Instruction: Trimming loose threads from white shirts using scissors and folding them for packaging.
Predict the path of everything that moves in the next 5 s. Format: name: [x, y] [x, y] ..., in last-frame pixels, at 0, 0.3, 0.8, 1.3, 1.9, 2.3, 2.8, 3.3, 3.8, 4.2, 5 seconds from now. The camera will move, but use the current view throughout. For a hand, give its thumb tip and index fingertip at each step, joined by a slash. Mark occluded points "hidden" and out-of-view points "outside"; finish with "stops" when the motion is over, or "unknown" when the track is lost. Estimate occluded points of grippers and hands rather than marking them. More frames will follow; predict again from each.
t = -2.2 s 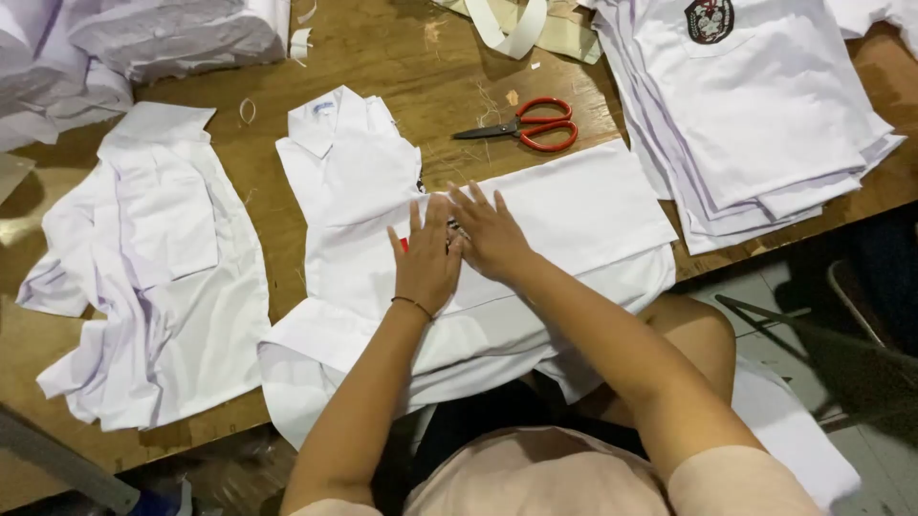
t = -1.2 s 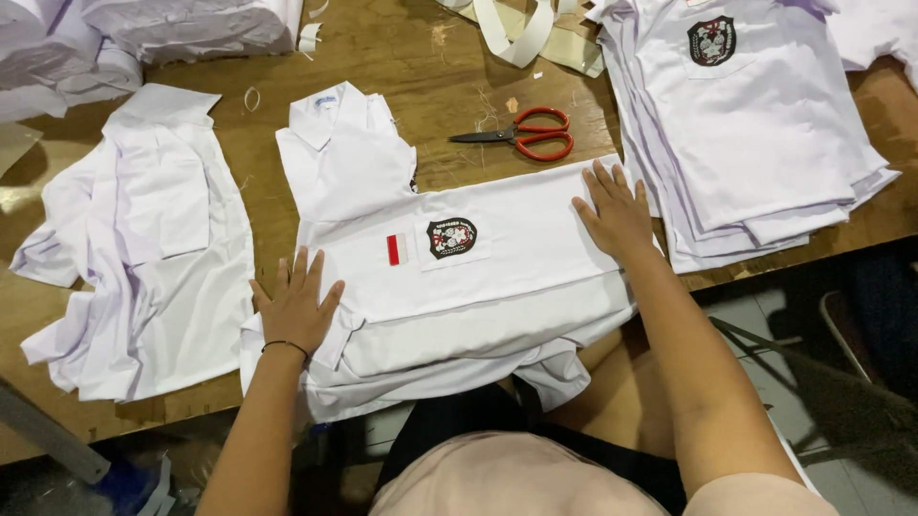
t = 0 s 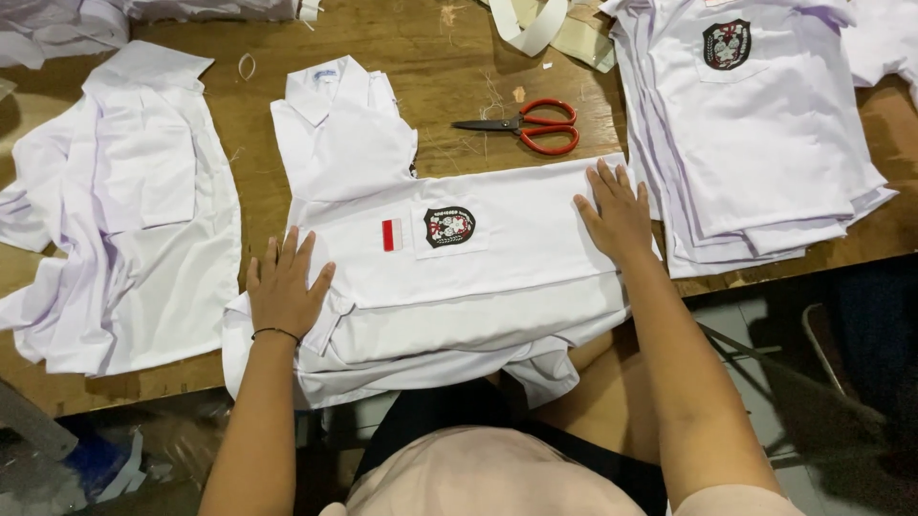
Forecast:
left hand: [331, 263]/[311, 238] [332, 263]/[311, 238] [333, 263]/[312, 239] [334, 264]/[312, 239] [328, 265]/[311, 240] [413, 251]/[396, 214] [392, 258]/[367, 226] [357, 260]/[330, 231] [406, 265]/[394, 233] stops
right hand: [577, 197]/[589, 175] [577, 195]/[590, 174] [577, 196]/[590, 175] [577, 197]/[590, 175] [580, 198]/[592, 175] [470, 227]/[472, 196] [548, 215]/[555, 189] [570, 214]/[585, 184] [546, 228]/[547, 201] stops

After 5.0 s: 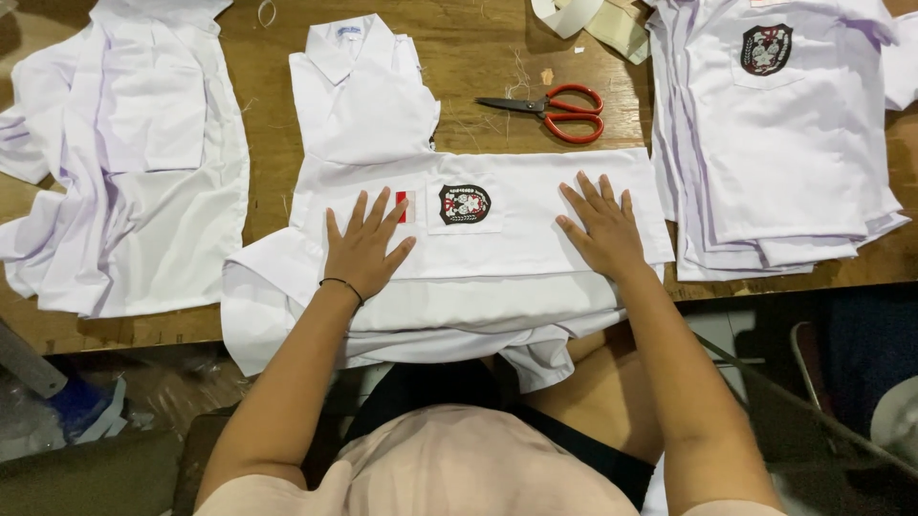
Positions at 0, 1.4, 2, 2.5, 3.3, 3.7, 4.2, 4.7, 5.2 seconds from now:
left hand: [414, 237]/[404, 205] [410, 230]/[402, 200] [366, 223]/[342, 195] [482, 214]/[475, 182] [364, 233]/[343, 201] [340, 237]/[316, 210] stops
right hand: [559, 216]/[562, 188] [557, 210]/[562, 185] [575, 198]/[585, 172] [483, 209]/[484, 178] [542, 203]/[552, 177] [590, 218]/[603, 193] [592, 224]/[606, 200] stops

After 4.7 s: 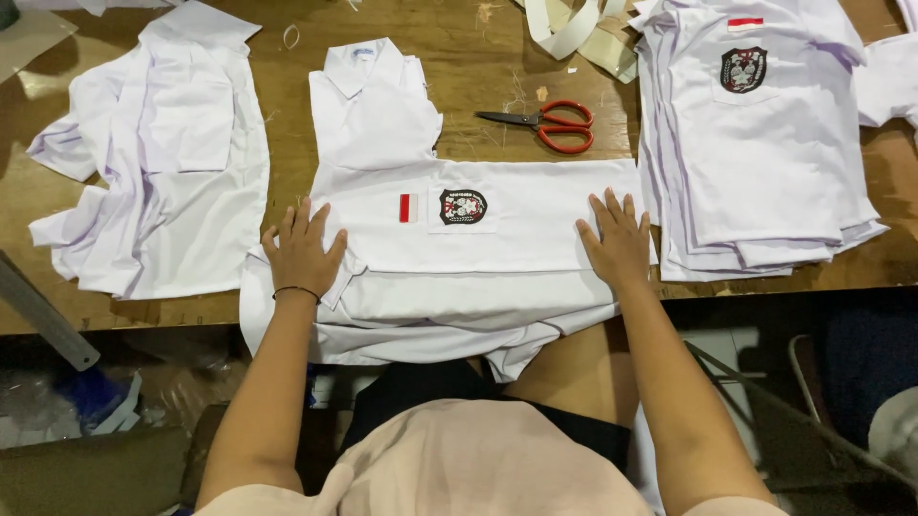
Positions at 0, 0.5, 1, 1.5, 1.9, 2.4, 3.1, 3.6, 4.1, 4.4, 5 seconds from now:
left hand: [344, 232]/[326, 211] [342, 230]/[326, 209] [338, 231]/[327, 209] [466, 224]/[462, 197] [441, 226]/[426, 197] [440, 224]/[426, 195] [439, 222]/[425, 195] [439, 222]/[425, 195] [438, 223]/[424, 196] [430, 214]/[432, 192] [522, 332]/[569, 255]
right hand: [578, 221]/[591, 201] [578, 220]/[593, 201] [581, 222]/[595, 201] [469, 219]/[476, 192] [539, 214]/[548, 191] unknown

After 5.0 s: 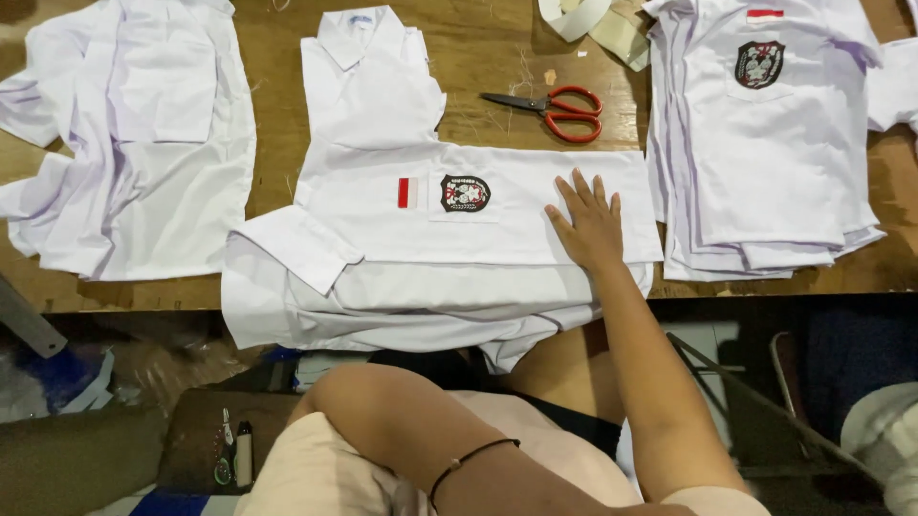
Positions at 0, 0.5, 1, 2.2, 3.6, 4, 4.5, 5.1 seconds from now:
white shirt with crest and red flag patch: [452, 244] [452, 244] [452, 244] [471, 235] [453, 231] [470, 214] [450, 225] [450, 225]
left hand: [571, 349]/[620, 264] [549, 260]/[563, 208] [449, 208]/[432, 176] [298, 127]/[297, 138] [281, 160]/[263, 168] [285, 118]/[269, 98] [437, 255]/[442, 222] [420, 241]/[408, 211]
right hand: [548, 205]/[559, 182] [567, 210]/[572, 180] [541, 188]/[551, 157] [667, 130]/[667, 146] [651, 202]/[663, 210] [673, 136]/[683, 144] [530, 242]/[549, 215] [573, 251]/[587, 222]

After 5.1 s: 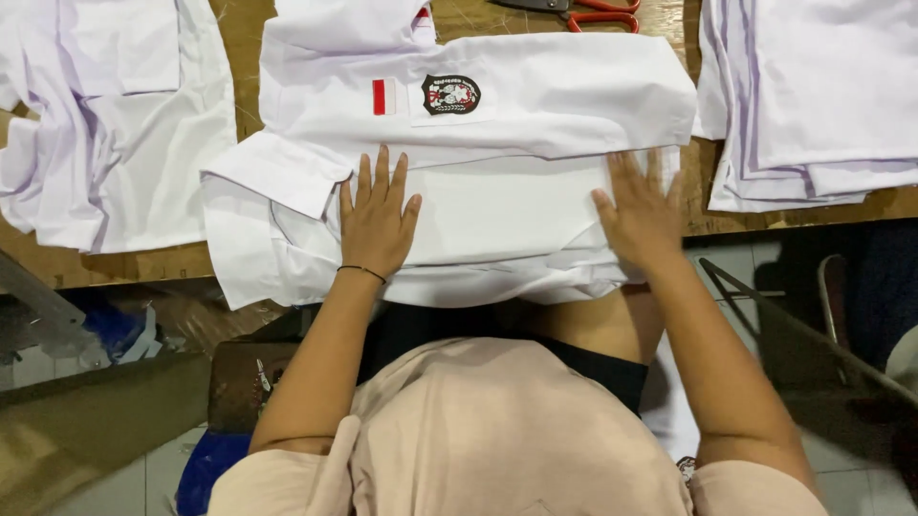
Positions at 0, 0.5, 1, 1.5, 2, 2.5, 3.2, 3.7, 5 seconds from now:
left hand: [419, 195]/[403, 160] [420, 195]/[404, 157] [421, 194]/[406, 156] [421, 194]/[406, 156] [393, 190]/[390, 150] [383, 229]/[369, 201] [395, 198]/[390, 206] [540, 151]/[532, 157] [579, 261]/[576, 201]
right hand: [595, 193]/[612, 156] [540, 227]/[541, 181] [692, 206]/[720, 171] [619, 229]/[638, 187] [639, 225]/[649, 178] [598, 234]/[596, 202] [524, 237]/[514, 219] [544, 212]/[534, 191] [619, 194]/[631, 166]

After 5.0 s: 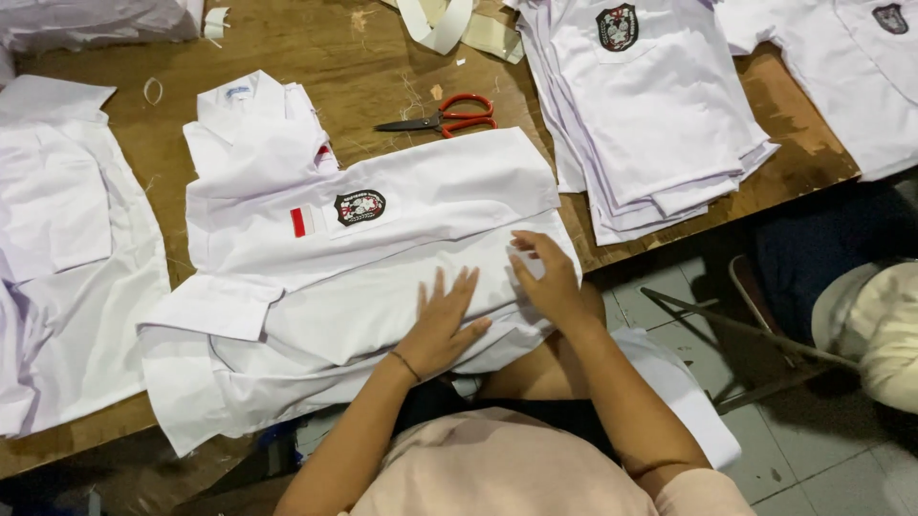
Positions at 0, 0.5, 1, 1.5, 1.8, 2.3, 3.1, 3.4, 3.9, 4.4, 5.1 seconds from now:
left hand: [492, 320]/[479, 271] [393, 292]/[393, 267] [393, 315]/[377, 281] [316, 352]/[299, 323] [287, 369]/[273, 338] [197, 419]/[141, 434] [238, 375]/[213, 345] [239, 372]/[247, 332] [276, 359]/[263, 357] [225, 333]/[205, 341] [184, 310]/[184, 322]
right hand: [510, 257]/[511, 234] [408, 313]/[401, 286] [513, 267]/[517, 236] [518, 278]/[525, 236] [535, 276]/[540, 250] [436, 332]/[426, 324] [288, 422]/[284, 372] [288, 387]/[292, 376] [284, 383]/[287, 381] [334, 384]/[336, 367] [544, 329]/[544, 338]

